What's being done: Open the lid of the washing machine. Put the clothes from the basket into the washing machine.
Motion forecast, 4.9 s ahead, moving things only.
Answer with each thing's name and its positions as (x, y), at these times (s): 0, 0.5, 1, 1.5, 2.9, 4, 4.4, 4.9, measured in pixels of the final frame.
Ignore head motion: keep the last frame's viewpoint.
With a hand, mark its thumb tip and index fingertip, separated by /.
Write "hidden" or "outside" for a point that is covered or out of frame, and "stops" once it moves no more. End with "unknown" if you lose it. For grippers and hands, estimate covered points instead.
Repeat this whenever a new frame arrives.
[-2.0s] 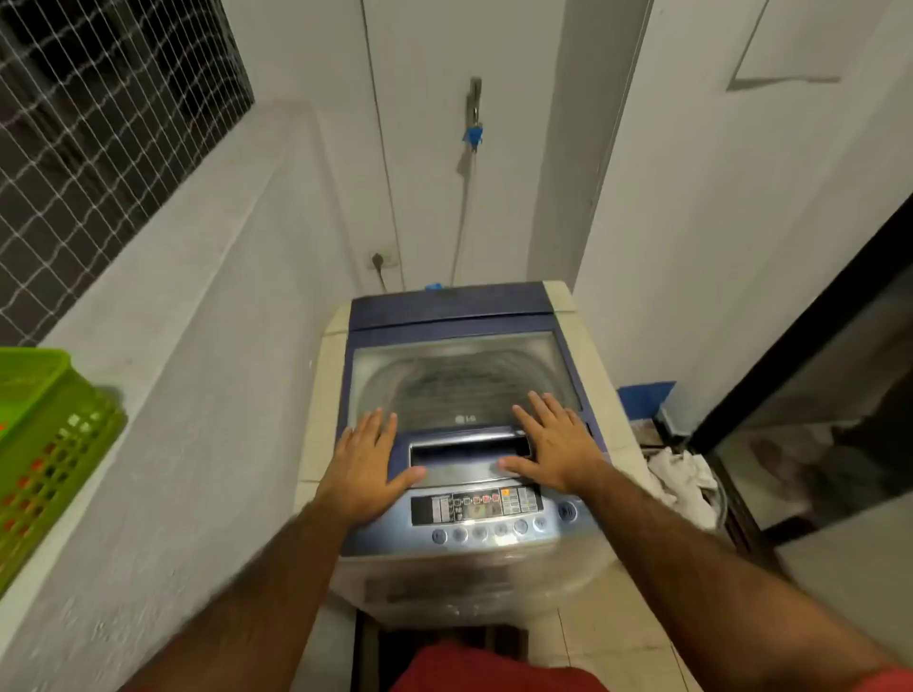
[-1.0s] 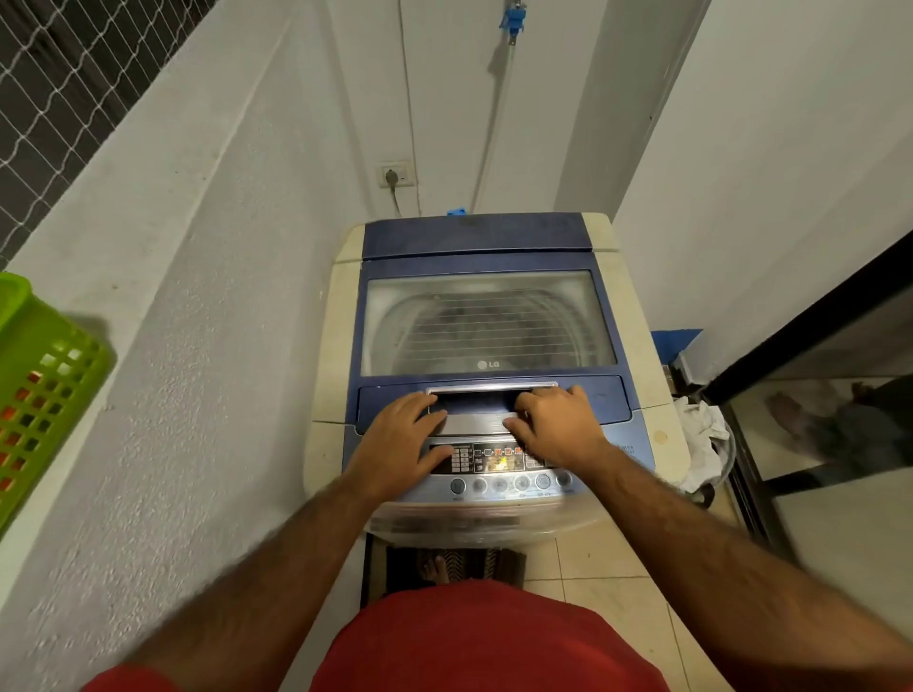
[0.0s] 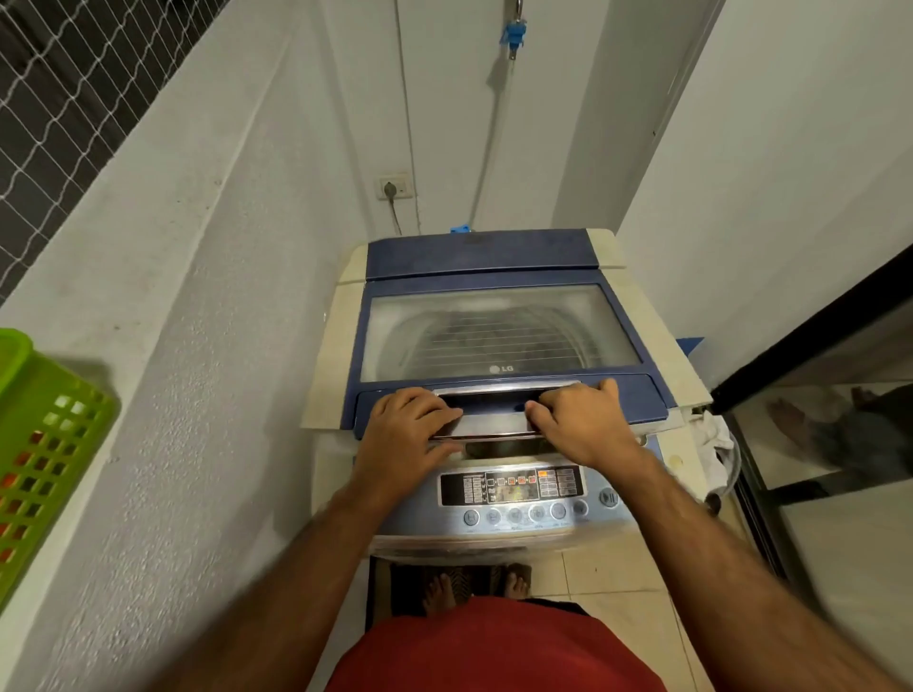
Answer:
washing machine lid: (499, 340) (501, 288) (494, 235) (482, 212) (490, 200) stops
left hand: (462, 441)/(456, 409) (447, 303)/(429, 283) (419, 156)/(412, 139) (423, 100)/(402, 65) (442, 235)/(414, 176) (831, 504)/(818, 437) (900, 518)/(838, 465) (779, 452)/(741, 424)
right hand: (531, 393)/(545, 423) (581, 284)/(587, 272) (547, 182)/(585, 126) (540, 93)/(558, 56) (554, 241)/(599, 176) (866, 552)/(901, 525) outside (844, 471)/(851, 460)

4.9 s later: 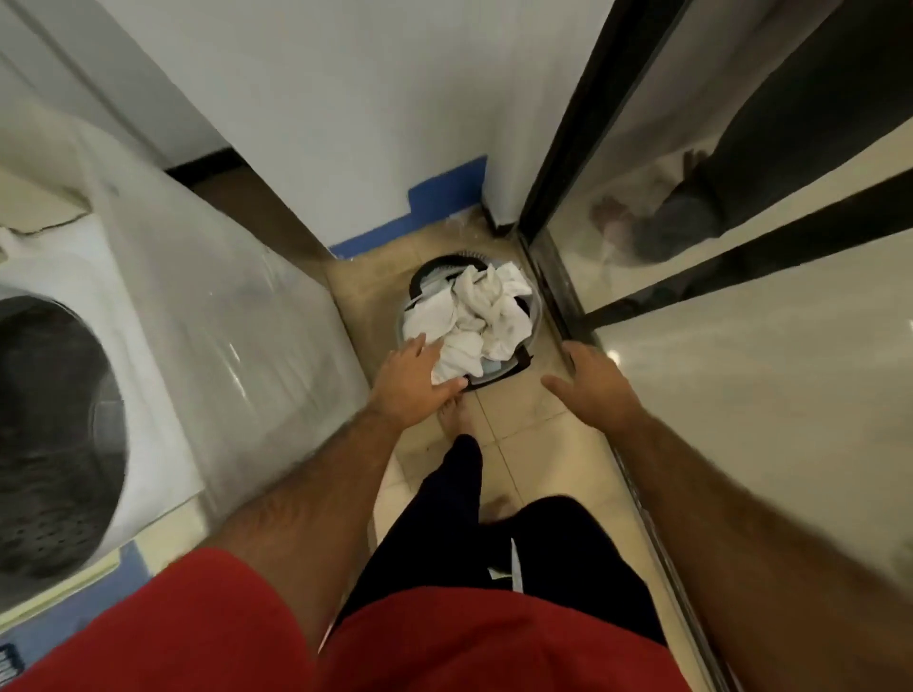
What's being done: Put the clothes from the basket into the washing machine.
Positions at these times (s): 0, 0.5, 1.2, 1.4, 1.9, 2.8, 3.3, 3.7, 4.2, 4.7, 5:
white garment: (442, 331) (442, 331) (438, 324) (438, 312) (490, 268) (393, 169) (110, 151) outside outside (11, 424) (114, 434)
left hand: (465, 380)/(437, 339) (457, 348)/(432, 332) (440, 340)/(444, 354) (422, 323)/(446, 333) (463, 207)/(479, 224) (365, 92)/(389, 99) outside/(146, 226) outside outside outside outside
right hand: (541, 380)/(566, 347) (481, 351)/(488, 336) (461, 332)/(465, 334) (455, 307)/(459, 310) (472, 166)/(482, 187) (371, 66)/(370, 112) outside outside outside outside outside

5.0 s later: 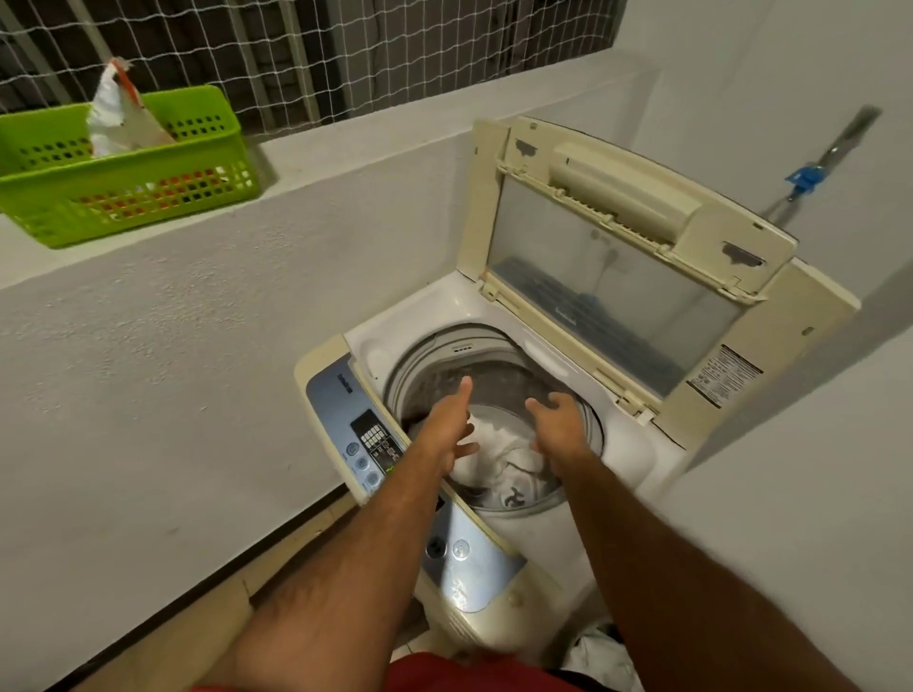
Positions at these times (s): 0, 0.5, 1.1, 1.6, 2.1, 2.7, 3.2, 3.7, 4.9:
white garment: (605, 661) (605, 661) (605, 661) outside outside outside outside outside outside
left hand: (469, 377)/(470, 397) (693, 471)/(676, 476) outside outside outside outside (850, 670)/outside outside outside
right hand: (529, 401)/(548, 396) (752, 549)/(749, 554) outside outside outside outside outside outside outside

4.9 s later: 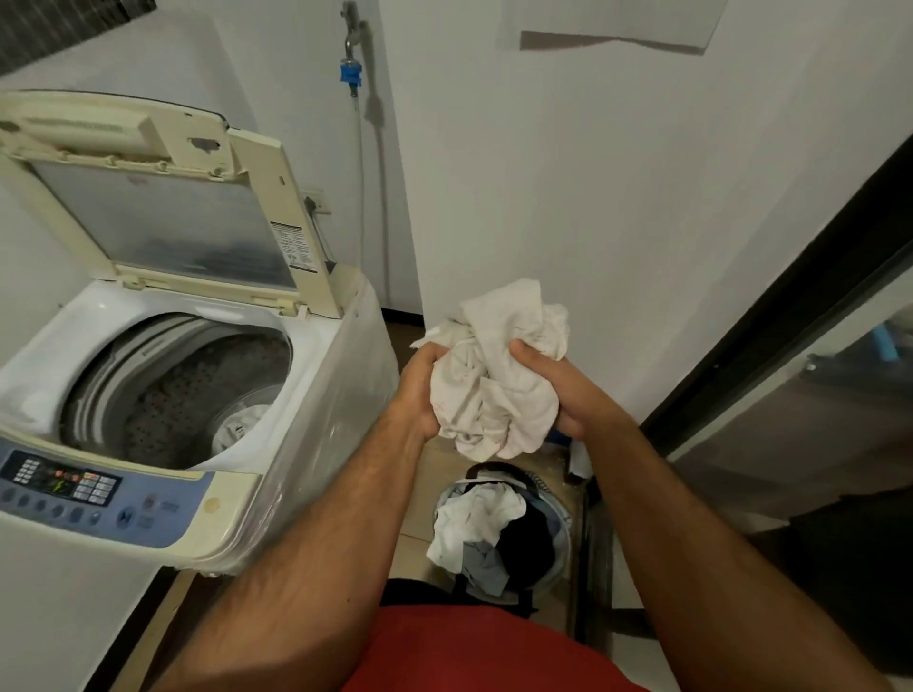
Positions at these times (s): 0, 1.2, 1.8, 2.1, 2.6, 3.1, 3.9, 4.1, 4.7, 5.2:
white garment: (495, 371) (220, 337) (257, 395) (237, 426) stops
left hand: (464, 355)/(474, 352) (81, 318)/(149, 331) (129, 380)/(152, 398) (138, 366)/(158, 392) (220, 348)/(224, 364) (458, 425)/(446, 417) (477, 521)/(465, 516) (482, 518)/(472, 513) (487, 516)/(480, 521) (476, 499)/(484, 518)
right hand: (504, 341)/(491, 340) (112, 302)/(167, 290) (171, 364)/(216, 349) (216, 361)/(232, 351) (274, 355)/(298, 346) (508, 445)/(518, 450) (528, 543)/(535, 560) (517, 534)/(521, 542) (489, 517)/(503, 523) (488, 525)/(480, 519)

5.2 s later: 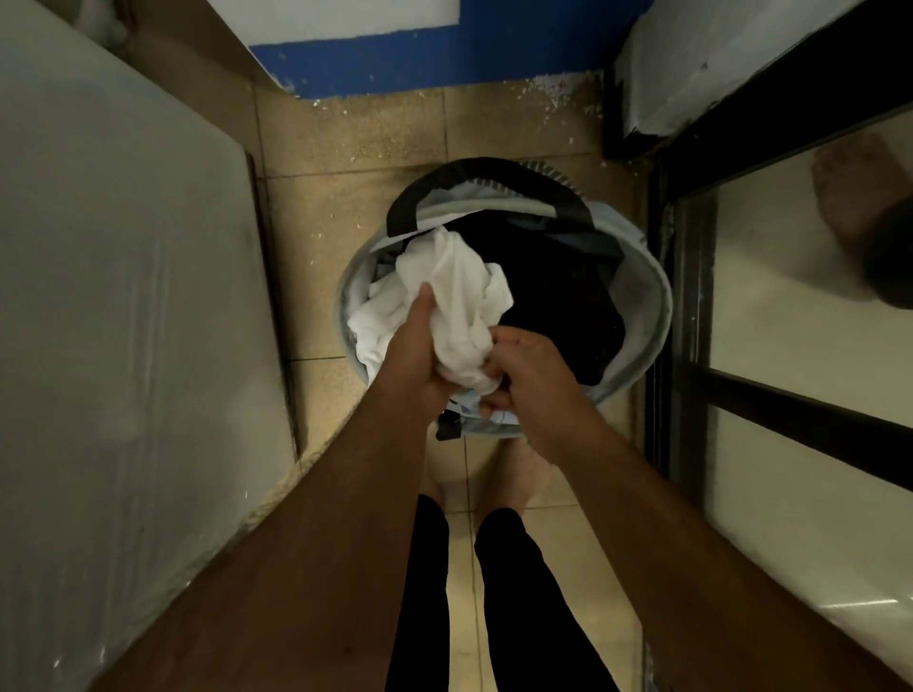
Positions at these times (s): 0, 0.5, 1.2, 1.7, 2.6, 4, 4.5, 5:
white garment: (442, 307) (508, 363) hidden hidden hidden hidden hidden hidden
left hand: (430, 287)/(462, 314) (504, 414)/(524, 388) unknown
right hand: (483, 363)/(457, 359) (515, 292)/(550, 270) unknown

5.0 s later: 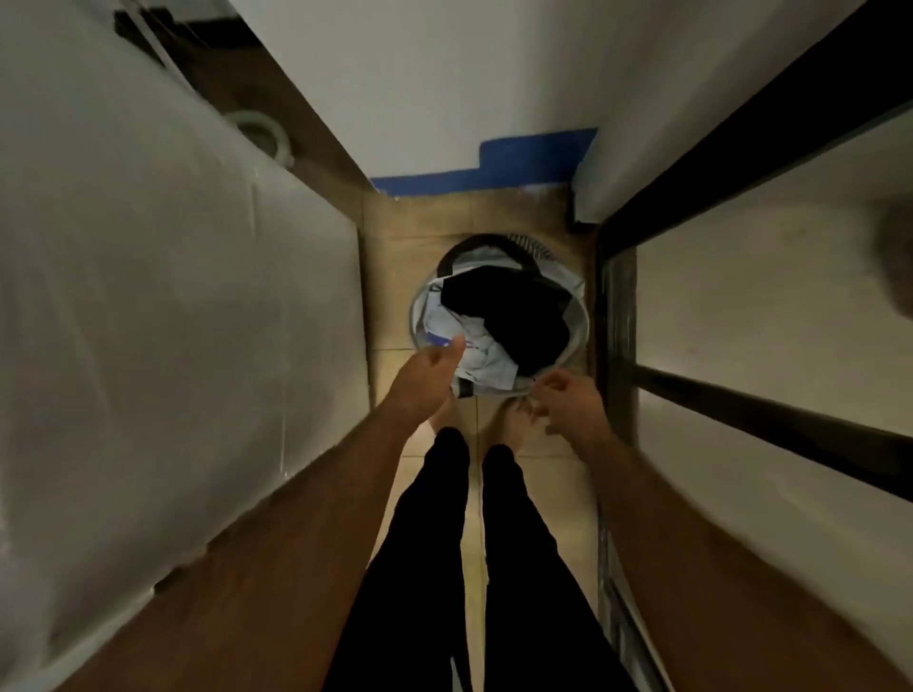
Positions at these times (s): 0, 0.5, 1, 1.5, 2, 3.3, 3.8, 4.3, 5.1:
blue and grey clothes bundle: (471, 342) (471, 342) (454, 333) (476, 309) (467, 266) hidden hidden outside outside
left hand: (466, 335)/(461, 369) (446, 322)/(448, 334) (435, 323)/(450, 338) (454, 318)/(469, 331) (475, 330)/(509, 317) unknown
right hand: (532, 388)/(534, 392) (472, 361)/(482, 339) (469, 323)/(470, 332) (462, 281)/(456, 297) (449, 256)/(492, 231) unknown

